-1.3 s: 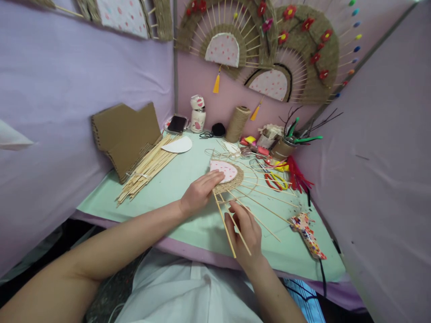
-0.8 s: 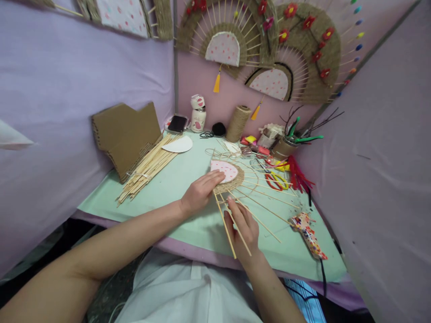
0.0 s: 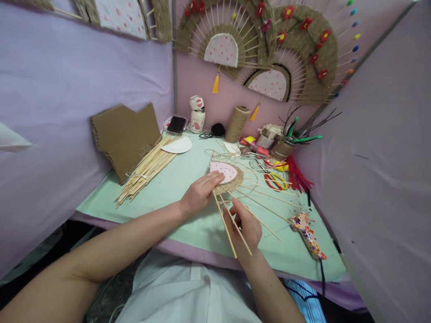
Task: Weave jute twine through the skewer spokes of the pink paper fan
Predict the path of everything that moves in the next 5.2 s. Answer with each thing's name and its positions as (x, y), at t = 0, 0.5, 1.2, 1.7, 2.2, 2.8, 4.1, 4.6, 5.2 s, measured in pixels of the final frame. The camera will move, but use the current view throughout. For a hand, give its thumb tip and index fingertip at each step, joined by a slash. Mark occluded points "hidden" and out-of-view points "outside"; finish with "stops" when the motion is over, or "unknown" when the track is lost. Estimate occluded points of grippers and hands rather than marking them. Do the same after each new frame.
pink paper fan with skewer spokes: (231, 177) (231, 178) (231, 177) (231, 177) (231, 178) (185, 114) (185, 96) (214, 103) (218, 99)
jute twine strand: (234, 199) (233, 201) (233, 201) (232, 201) (235, 200) (231, 157) (256, 163) (265, 171) (258, 166)
left hand: (215, 188)/(226, 178) (215, 188)/(226, 178) (215, 188)/(227, 179) (216, 190)/(227, 179) (215, 190)/(226, 178) (173, 121)/(166, 115) (166, 95)/(160, 92) (196, 95)/(193, 94) (204, 95)/(191, 92)
right hand: (229, 211)/(234, 199) (227, 208)/(226, 201) (225, 210)/(224, 204) (226, 210)/(226, 201) (226, 212)/(229, 198) (255, 183)/(253, 182) (261, 164)/(255, 166) (290, 167)/(280, 164) (260, 173)/(265, 163)

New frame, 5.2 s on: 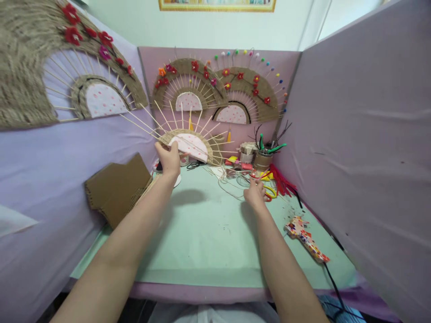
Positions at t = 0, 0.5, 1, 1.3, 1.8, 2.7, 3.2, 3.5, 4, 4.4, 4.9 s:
pink paper fan with skewer spokes: (190, 142) (198, 164) (190, 164) (184, 164) (179, 210) (180, 219) (182, 214) (181, 216) (183, 213) (189, 211) (200, 216)
jute twine strand: (242, 184) (219, 182) (214, 184) (240, 163) (254, 174) (242, 178) (237, 181) (238, 181) (237, 185) (222, 201) (218, 189)
left hand: (177, 142)/(167, 142) (191, 176)/(183, 172) unknown
right hand: (248, 190)/(249, 179) (222, 186)/(220, 182) (216, 184)/(215, 188) (250, 169)/(250, 169) (265, 171)/(264, 171) (250, 177)/(252, 180) (244, 182)/(244, 184) (245, 182)/(245, 184) (240, 184)/(241, 186) (226, 205)/(228, 210) (229, 186)/(224, 183)

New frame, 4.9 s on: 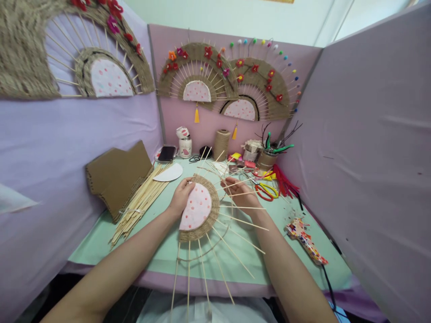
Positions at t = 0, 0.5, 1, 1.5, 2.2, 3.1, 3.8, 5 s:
pink paper fan with skewer spokes: (203, 209) (200, 221) (200, 224) (198, 225) (191, 217) (188, 216) (191, 203) (197, 187)
jute twine strand: (224, 184) (221, 190) (222, 192) (221, 194) (234, 187) (228, 197) (232, 195) (251, 177)
left hand: (196, 184)/(195, 180) (199, 183)/(199, 184) (204, 182)/(205, 178) (202, 180)/(204, 179) (190, 175)/(192, 174) (188, 175)/(188, 174) (186, 190)/(188, 188) (189, 176)/(191, 172)
right hand: (234, 182)/(229, 179) (224, 191)/(221, 189) (223, 193)/(221, 192) (225, 194)/(221, 194) (238, 185)/(237, 186) (236, 184)/(230, 200) (249, 180)/(235, 198) (263, 173)/(257, 178)

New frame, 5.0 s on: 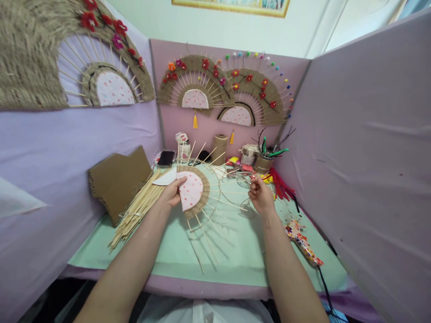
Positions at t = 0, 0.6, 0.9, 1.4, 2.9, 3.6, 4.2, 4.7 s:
pink paper fan with skewer spokes: (195, 190) (193, 186) (193, 186) (198, 187) (193, 181) (182, 178) stops
jute twine strand: (247, 180) (242, 180) (235, 184) (225, 194) (231, 190) (242, 181) (226, 196) (222, 199)
left hand: (188, 179)/(190, 176) (185, 177)/(186, 172) (185, 176)/(186, 171) (189, 178)/(189, 173) (191, 180)/(192, 173) (182, 177)/(181, 170) stops
right hand: (259, 176)/(253, 181) (252, 178)/(248, 182) (240, 185)/(237, 184) (231, 197)/(226, 196) (236, 192)/(233, 191) (247, 183)/(248, 185) (230, 198)/(228, 199) (226, 203)/(223, 204)

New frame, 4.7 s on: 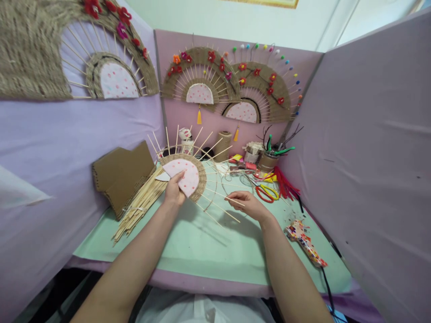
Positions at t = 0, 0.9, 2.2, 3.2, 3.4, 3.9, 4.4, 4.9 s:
pink paper fan with skewer spokes: (187, 175) (176, 168) (211, 179) (203, 169) (203, 168) (197, 167) (193, 166) (192, 165)
jute twine strand: (226, 196) (234, 189) (240, 186) (240, 184) (241, 184) (242, 185) (247, 186) (231, 193)
left hand: (185, 172)/(183, 166) (176, 168)/(173, 162) (208, 178)/(209, 173) (213, 180)/(215, 175) (213, 179)/(213, 175) (207, 176)/(207, 172) (205, 175)/(203, 173) (206, 174)/(202, 170)
right hand: (230, 200)/(226, 201) (240, 190)/(236, 192) (245, 183)/(240, 185) (246, 184)/(241, 183) (244, 186)/(239, 184) (247, 190)/(246, 184) (253, 192)/(250, 186) (236, 196)/(232, 195)

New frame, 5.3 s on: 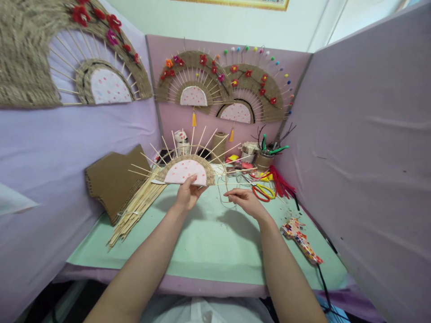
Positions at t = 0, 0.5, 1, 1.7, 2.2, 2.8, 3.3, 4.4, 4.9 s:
pink paper fan with skewer spokes: (187, 169) (191, 171) (188, 170) (184, 170) (206, 180) (204, 182) (201, 183) (215, 182) (214, 183)
jute twine strand: (226, 194) (234, 187) (240, 184) (244, 184) (238, 188) (238, 190) (238, 191) (255, 195) (255, 197)
left hand: (198, 176)/(197, 172) (198, 177)/(198, 174) (196, 176)/(194, 174) (193, 175)/(191, 174) (211, 187)/(212, 183) (218, 196)/(230, 191) (215, 190)/(227, 186) (235, 194)/(243, 190) (235, 196)/(242, 194)
right hand: (229, 197)/(225, 197) (237, 186)/(237, 188) (245, 184)/(244, 184) (249, 182)/(252, 181) (238, 184)/(240, 188) (230, 193)/(230, 194) (241, 196)/(241, 188) (258, 200)/(257, 201) (256, 200)/(257, 203)

